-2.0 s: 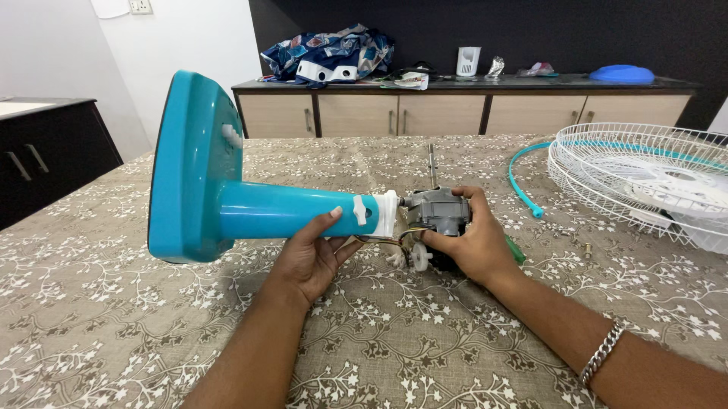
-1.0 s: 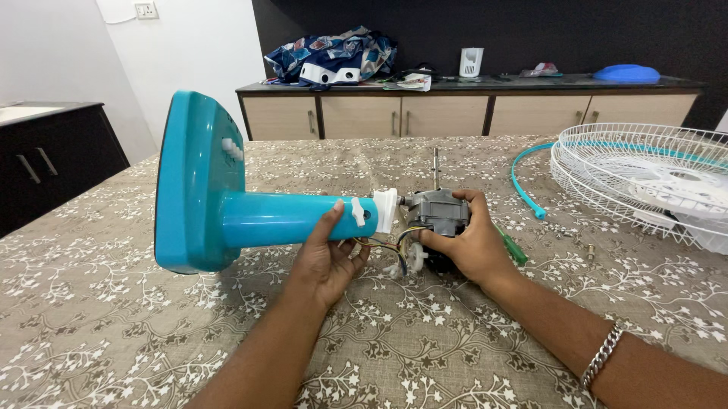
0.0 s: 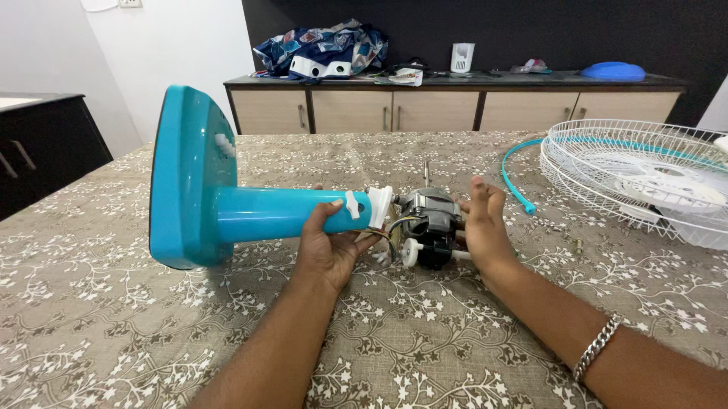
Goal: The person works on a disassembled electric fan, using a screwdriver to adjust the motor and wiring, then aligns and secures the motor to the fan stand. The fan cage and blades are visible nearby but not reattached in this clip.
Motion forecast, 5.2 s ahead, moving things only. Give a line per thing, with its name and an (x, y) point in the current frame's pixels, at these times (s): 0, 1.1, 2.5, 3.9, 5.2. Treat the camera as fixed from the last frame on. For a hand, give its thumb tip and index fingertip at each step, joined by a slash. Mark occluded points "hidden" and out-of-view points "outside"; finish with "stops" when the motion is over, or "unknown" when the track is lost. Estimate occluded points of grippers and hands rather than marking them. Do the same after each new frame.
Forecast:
small metal bolt: (578, 244) (578, 244) hidden (388, 180) hidden
left hand: (338, 205)/(320, 187) (338, 209)/(346, 205) stops
right hand: (478, 179)/(475, 189) (551, 215)/(565, 215) (365, 263)/(365, 294) (395, 174)/(386, 186) (418, 195)/(429, 217)

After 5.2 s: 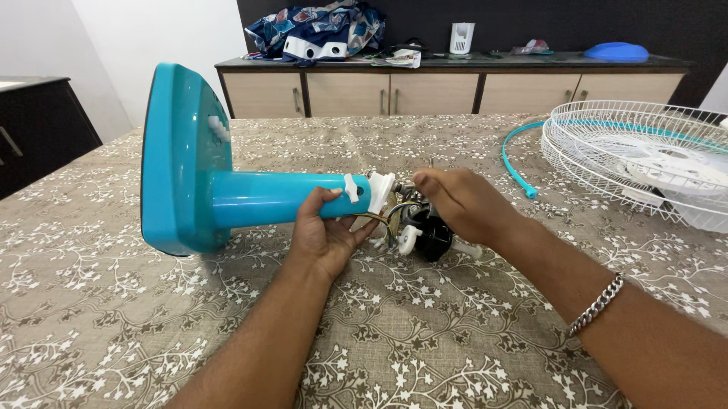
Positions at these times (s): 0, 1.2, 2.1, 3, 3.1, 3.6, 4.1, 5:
small metal bolt: hidden hidden hidden hidden (397, 280) (401, 275) (400, 277) (391, 257)
right hand: (419, 175)/(431, 199) (487, 184)/(496, 197) (497, 185)/(490, 188) (386, 286)/(413, 282) (390, 297)/(417, 284) (393, 283)/(420, 280) (391, 294)/(419, 282) (393, 279)/(416, 286)

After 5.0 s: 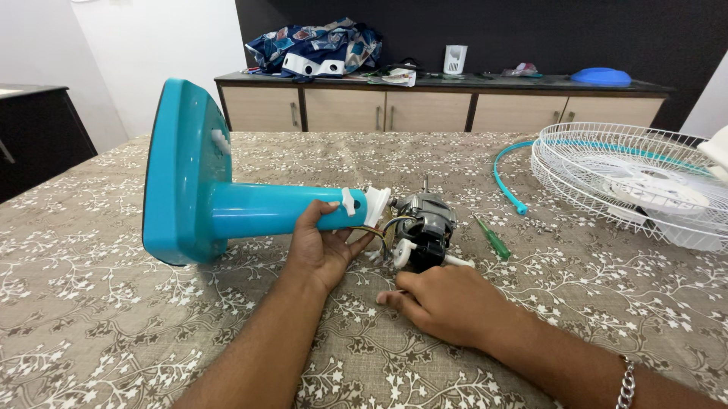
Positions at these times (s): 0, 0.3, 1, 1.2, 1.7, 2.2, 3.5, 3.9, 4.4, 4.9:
small metal bolt: (386, 272) (383, 265) (365, 201) (360, 206) hidden hidden hidden hidden hidden hidden
left hand: (333, 205)/(340, 201) (333, 206)/(338, 202) (332, 206)/(344, 199) (333, 207)/(352, 202) (334, 206)/(346, 200) (331, 205)/(336, 200) (332, 202)/(332, 197) (316, 191)/(327, 194) (353, 199)/(306, 202) (359, 208)/(310, 202)
right hand: (387, 294)/(411, 301) (392, 271)/(397, 274) (380, 198)/(370, 199) (370, 202)/(362, 204) (360, 203)/(361, 199) (357, 205)/(353, 185) (358, 203)/(365, 182) (364, 211)/(371, 189) (362, 230)/(368, 190) (368, 226)/(371, 188)

